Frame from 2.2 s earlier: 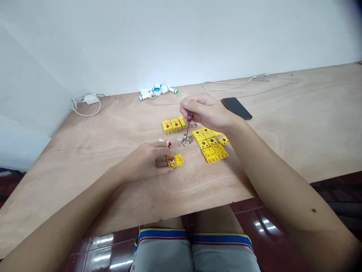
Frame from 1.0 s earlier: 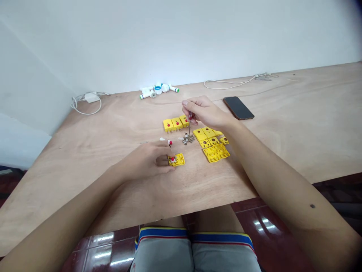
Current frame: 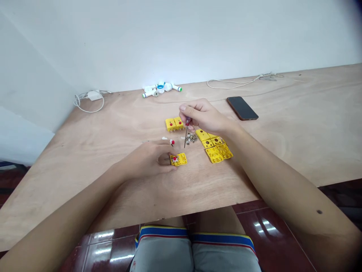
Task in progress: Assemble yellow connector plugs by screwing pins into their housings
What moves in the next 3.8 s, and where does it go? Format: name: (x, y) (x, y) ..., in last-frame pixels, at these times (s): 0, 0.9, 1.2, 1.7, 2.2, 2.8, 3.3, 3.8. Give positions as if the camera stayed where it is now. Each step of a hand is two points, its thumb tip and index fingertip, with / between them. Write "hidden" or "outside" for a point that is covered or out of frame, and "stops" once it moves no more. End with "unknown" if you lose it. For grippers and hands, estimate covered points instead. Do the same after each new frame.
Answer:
purple-handled screwdriver: (187, 127) (181, 145) stops
left hand: (176, 167)/(180, 158) (173, 161)/(176, 165) (171, 161)/(175, 164) (172, 158)/(178, 156) (148, 142)/(147, 144) (165, 148)/(164, 149) (180, 162)/(180, 163) (177, 159)/(178, 159)
right hand: (177, 107)/(185, 122) (180, 164)/(182, 158) (180, 164)/(182, 157) (180, 163)/(183, 156) (181, 162)/(183, 157) (180, 163)/(183, 157) (180, 167)/(183, 154) (181, 166)/(183, 153)

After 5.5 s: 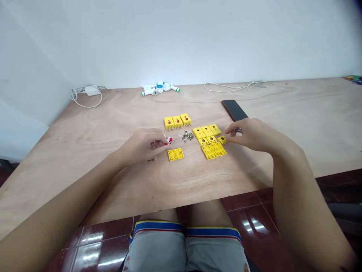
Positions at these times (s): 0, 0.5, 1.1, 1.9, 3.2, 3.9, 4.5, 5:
purple-handled screwdriver: (238, 131) (233, 136) (239, 148) (248, 167) (235, 161) (232, 134) (187, 127) (186, 134)
yellow plug housing half: (176, 154) (176, 154) (174, 158) (238, 157) (224, 145) (224, 140) stops
white plug insert with red button: (166, 144) (166, 143) (166, 144) (170, 152) (169, 152) (172, 154) stops
left hand: (169, 147)/(163, 149) (169, 146)/(164, 148) (168, 144)/(168, 144) (171, 153)/(170, 155) (171, 154)/(168, 156) (170, 154)/(172, 155) (161, 142)/(167, 148) (172, 155)/(171, 159)
right hand: (227, 137)/(225, 137) (222, 139)/(220, 139) (180, 165)/(171, 159) (236, 160)/(235, 154) (221, 161)/(220, 155) (217, 130)/(215, 140) (188, 96)/(197, 121) (181, 108)/(198, 129)

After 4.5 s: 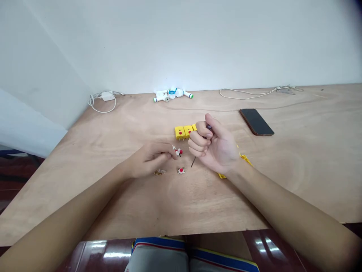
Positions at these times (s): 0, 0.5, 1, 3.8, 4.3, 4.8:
purple-handled screwdriver: (201, 145) (199, 154) (195, 156) (197, 160) (185, 162) (203, 161)
left hand: (171, 157)/(177, 164) (182, 172)/(180, 176) unknown
right hand: (204, 112)/(213, 139) (196, 126)/(213, 147) (190, 132)/(209, 150) (191, 125)/(207, 150) (147, 150)/(183, 156) (206, 127)/(218, 152)

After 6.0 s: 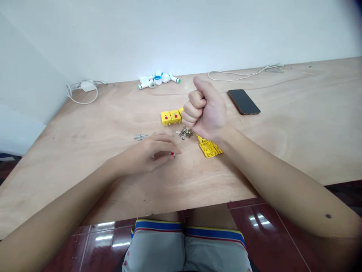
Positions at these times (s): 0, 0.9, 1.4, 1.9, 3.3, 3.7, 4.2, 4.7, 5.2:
purple-handled screwdriver: (192, 117) (182, 134) (181, 133) (180, 133) (174, 133) (178, 132) (178, 131) (174, 134) (178, 134)
white plug insert with red button: (173, 154) (169, 151) (169, 151) hidden hidden (170, 149) stops
left hand: (174, 158)/(179, 159) (172, 153)/(171, 154) (170, 153)/(171, 155) unknown
right hand: (193, 68)/(206, 103) (171, 109)/(196, 119) (173, 113)/(197, 121) (172, 115)/(196, 122) (160, 105)/(181, 118) (170, 104)/(191, 115) (172, 103)/(191, 116) (159, 104)/(180, 122) (175, 103)/(191, 121)

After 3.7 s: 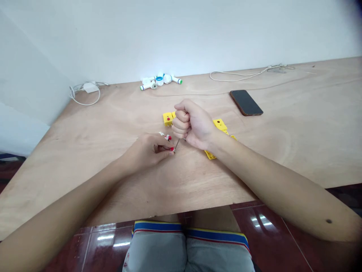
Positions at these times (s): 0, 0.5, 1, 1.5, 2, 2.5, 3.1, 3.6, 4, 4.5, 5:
purple-handled screwdriver: (181, 134) (182, 133) (178, 136) (181, 136) (170, 140) (175, 137) (180, 135) (177, 135) (184, 133) (188, 127) (186, 125)
right hand: (173, 105)/(194, 116) (176, 105)/(194, 118) (163, 106)/(184, 124) (178, 105)/(194, 123) (144, 131)/(178, 138) (155, 120)/(182, 131) (180, 102)/(196, 126) (171, 97)/(187, 125) (187, 99)/(201, 120) (191, 87)/(206, 112) (188, 86)/(204, 114)

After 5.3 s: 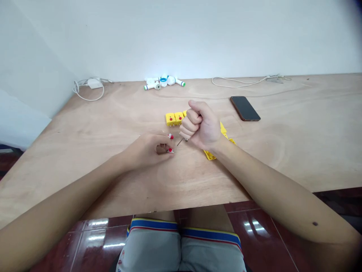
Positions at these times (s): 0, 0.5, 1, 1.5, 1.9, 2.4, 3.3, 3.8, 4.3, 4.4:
purple-handled screwdriver: (187, 133) (182, 136) (180, 138) (181, 136) (176, 136) (168, 134) (180, 135) (166, 134) (177, 136) (180, 133)
right hand: (186, 95)/(202, 120) (181, 106)/(198, 125) (177, 109)/(195, 129) (180, 107)/(196, 127) (165, 108)/(186, 130) (140, 111)/(170, 128) (172, 106)/(189, 123) (147, 106)/(168, 127) (168, 96)/(187, 125) (176, 91)/(192, 120)

